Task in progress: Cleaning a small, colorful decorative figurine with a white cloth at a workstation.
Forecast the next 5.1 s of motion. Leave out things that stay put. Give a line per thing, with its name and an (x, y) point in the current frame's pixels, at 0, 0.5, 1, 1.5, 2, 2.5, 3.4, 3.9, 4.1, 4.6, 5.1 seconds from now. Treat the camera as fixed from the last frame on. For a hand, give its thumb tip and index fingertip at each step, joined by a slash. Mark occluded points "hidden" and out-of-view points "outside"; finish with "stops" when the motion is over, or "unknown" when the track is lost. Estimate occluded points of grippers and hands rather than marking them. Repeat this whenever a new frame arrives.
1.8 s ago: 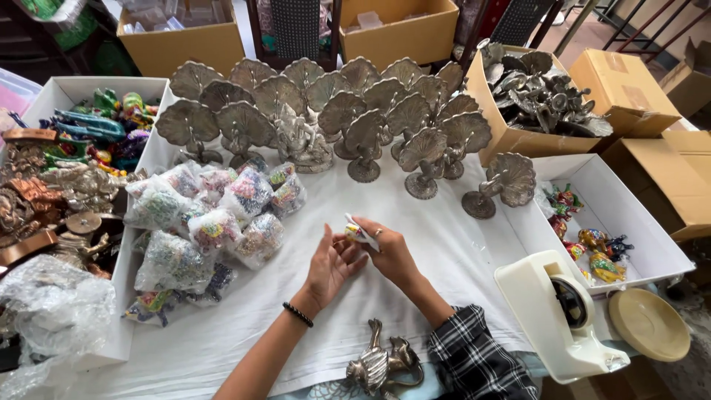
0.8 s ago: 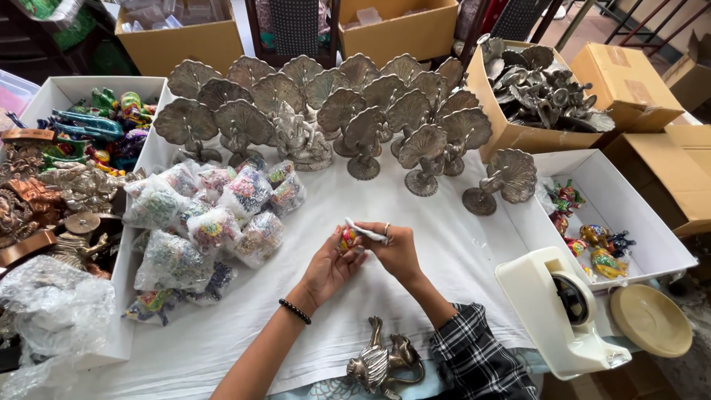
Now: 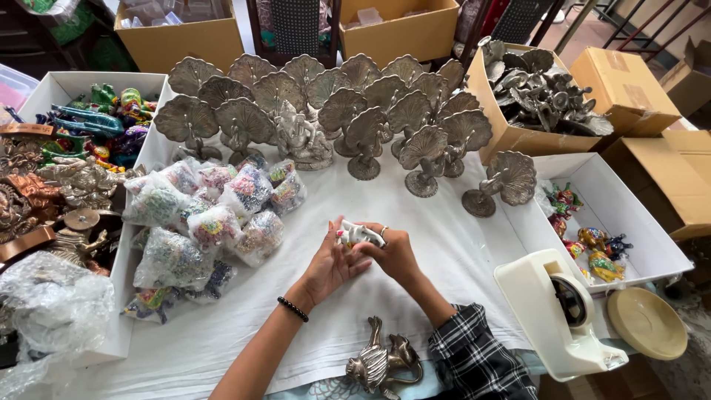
small painted elephant figurine: (348, 236) (354, 253) (345, 242) (357, 313) (360, 272) (356, 266) (350, 255) (351, 241) (346, 236) (351, 245) (348, 235)
small white cloth: (364, 232) (369, 252) (346, 238) (372, 228) (363, 263) (341, 261) (350, 242) (367, 226) (356, 231) (364, 236) (362, 232)
left hand: (332, 221)/(364, 228) (342, 229)/(363, 226) (321, 224)/(358, 228) (347, 233)/(364, 227) (327, 226)/(353, 221) (330, 229)/(353, 233) (337, 235)/(361, 244) (338, 234)/(346, 226) (342, 233)/(350, 225) (337, 230)/(352, 221) (335, 230)/(343, 218)
right hand: (353, 246)/(356, 224) (360, 238)/(369, 240) (355, 249)/(341, 227) (377, 222)/(372, 214) (358, 298)/(341, 261) (333, 281)/(329, 234) (361, 253)/(346, 239) (371, 232)/(361, 222) (361, 243)/(350, 231) (369, 241)/(360, 238) (371, 238)/(364, 229)

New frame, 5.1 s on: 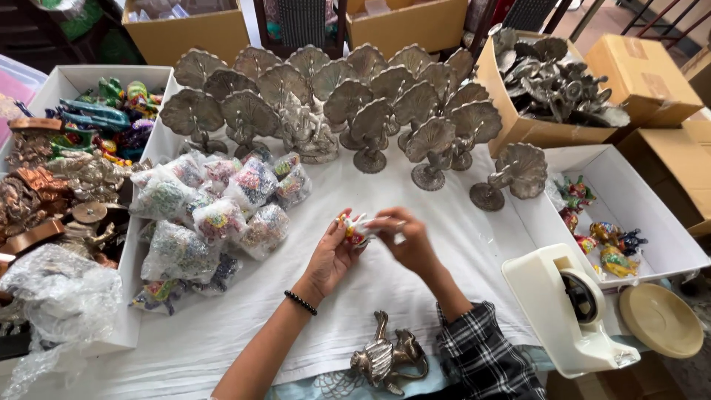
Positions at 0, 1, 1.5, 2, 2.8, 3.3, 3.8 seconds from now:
small painted elephant figurine: (352, 229) (363, 237) (365, 241) (351, 244) (358, 230) (353, 230) (356, 235)
left hand: (340, 224)/(348, 212) (369, 245)/(369, 221) (380, 255)/(370, 235) (371, 248)/(361, 229) (354, 240)/(357, 219) (353, 237)/(355, 215) (355, 245)/(359, 218)

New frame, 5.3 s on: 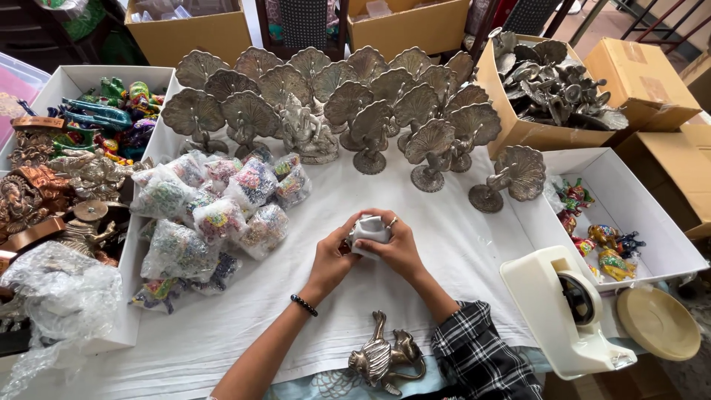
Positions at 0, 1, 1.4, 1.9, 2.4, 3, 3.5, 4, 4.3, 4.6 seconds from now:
small painted elephant figurine: (349, 242) (359, 241) (364, 246) (358, 243) (349, 236) (355, 242) (345, 231) (342, 227) (346, 234) (346, 239)
small white cloth: (370, 233) (385, 228) (381, 231) (380, 229) (364, 240) (376, 243) (354, 235) (390, 219) (363, 234) (360, 235)
left hand: (362, 253)/(357, 212) (371, 252)/(361, 213) (375, 260)/(369, 227) (368, 258)/(359, 218) (361, 247)/(355, 217) (365, 252)/(366, 225) (341, 227)/(355, 216) (327, 216)/(342, 213) (333, 219)/(346, 220) (331, 219)/(347, 225)
right hand: (357, 242)/(364, 213) (371, 231)/(383, 224) (370, 233)/(380, 225) (370, 229)/(383, 219) (370, 245)/(353, 237) (381, 244)/(365, 240) (364, 247)/(347, 238) (388, 223)/(385, 204) (356, 240)/(355, 219) (362, 247)/(357, 225)

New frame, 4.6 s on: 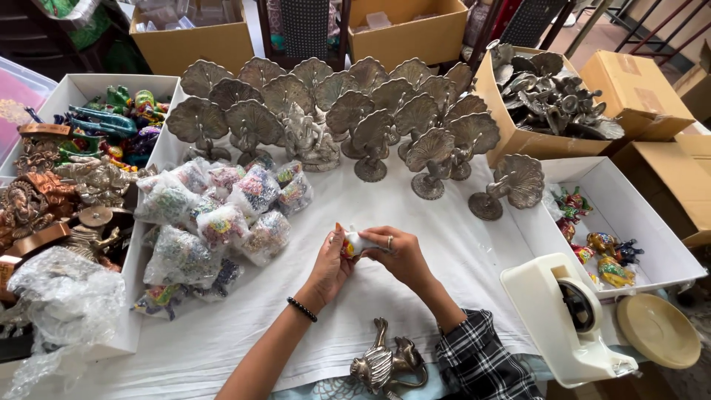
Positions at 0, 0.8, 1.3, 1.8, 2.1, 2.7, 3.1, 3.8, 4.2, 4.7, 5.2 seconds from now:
small painted elephant figurine: (349, 247) (351, 247) (344, 239) (347, 245) (352, 243) (371, 249) (346, 232) (360, 239) (367, 241) (357, 253) (351, 246)
small white cloth: (363, 242) (368, 239) (364, 242) (358, 246) (365, 240) (407, 223) (352, 245) (370, 239) (377, 228) (374, 231) (373, 233)
left hand: (334, 227)/(350, 232) (336, 230)/(351, 232) (326, 226)/(351, 220) (335, 227)/(354, 220) (341, 232)/(351, 216) (379, 271)/(379, 239) (329, 227)/(353, 221) (362, 243)/(362, 238) (366, 254)/(356, 227) (364, 259)/(360, 240) (362, 249)/(354, 228)
right hand: (364, 254)/(359, 232) (368, 247)/(364, 228) (372, 248)/(369, 227) (362, 244)/(352, 223) (368, 235)/(367, 227) (422, 212)/(411, 206) (350, 262)/(334, 248) (378, 230)/(358, 218) (366, 243)/(364, 228) (375, 240)/(381, 231) (385, 243)/(370, 224)

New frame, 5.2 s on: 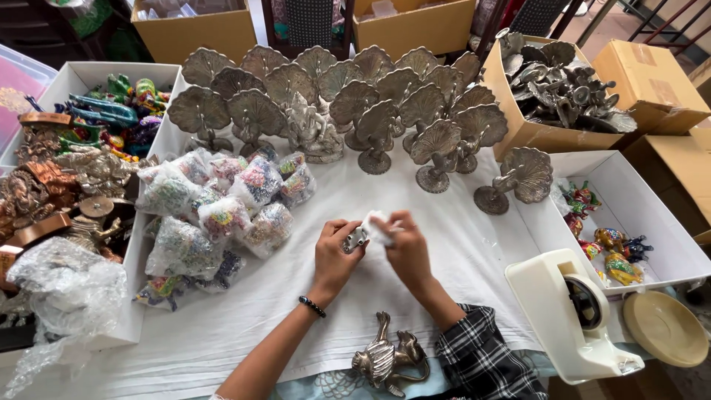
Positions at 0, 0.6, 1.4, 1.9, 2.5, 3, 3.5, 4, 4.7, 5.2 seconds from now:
small white cloth: (377, 227) (376, 231) (386, 234) (382, 236) (364, 236) (370, 235) (385, 234) (368, 220) (373, 220) (390, 225)
left hand: (365, 243)/(357, 221) (367, 247)/(361, 230) (361, 251)/(360, 234) (363, 253)/(361, 237) (354, 248)/(346, 211) (362, 246)/(355, 226) (359, 244)/(357, 225) (360, 245)/(355, 227) (358, 242)/(357, 223) (360, 240)/(351, 218)
right hand: (388, 237)/(373, 218) (385, 239)/(370, 233) (389, 237)/(383, 234) (385, 241)/(379, 235) (369, 253)/(357, 229) (373, 246)/(368, 242) (387, 238)/(379, 233) (387, 239)/(354, 225) (377, 236)/(359, 223) (397, 232)/(383, 234)

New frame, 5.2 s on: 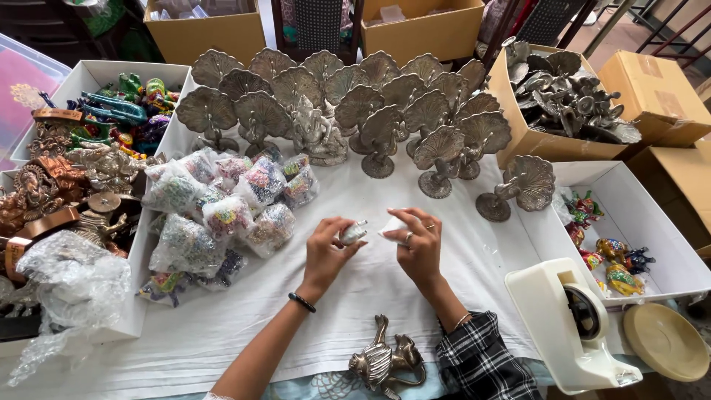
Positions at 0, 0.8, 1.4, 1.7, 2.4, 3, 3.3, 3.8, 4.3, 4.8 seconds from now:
small painted elephant figurine: (352, 232) (364, 242) (362, 240) (361, 242) (359, 236) (356, 242) (363, 242) (376, 243) (378, 241) (372, 244)
small white cloth: (393, 227) (388, 235) (408, 223) (388, 235) (392, 237) (369, 254) (365, 247) (393, 240) (414, 222) (392, 246)
left hand: (363, 241)/(354, 219) (363, 255)/(369, 235) (369, 250)/(358, 230) (367, 254)/(365, 221) (361, 245)/(355, 210) (354, 230)/(361, 218) (352, 232)/(373, 233) (371, 245)/(382, 253) (355, 237)/(374, 252) (362, 240)/(372, 253)
right hand: (400, 234)/(386, 235) (386, 234)/(385, 225) (409, 224)/(405, 216) (383, 234)/(387, 227) (391, 236)/(392, 228) (376, 251)/(362, 239) (358, 277)/(343, 244) (382, 244)/(382, 222) (407, 219)/(407, 205) (397, 225)/(390, 208)

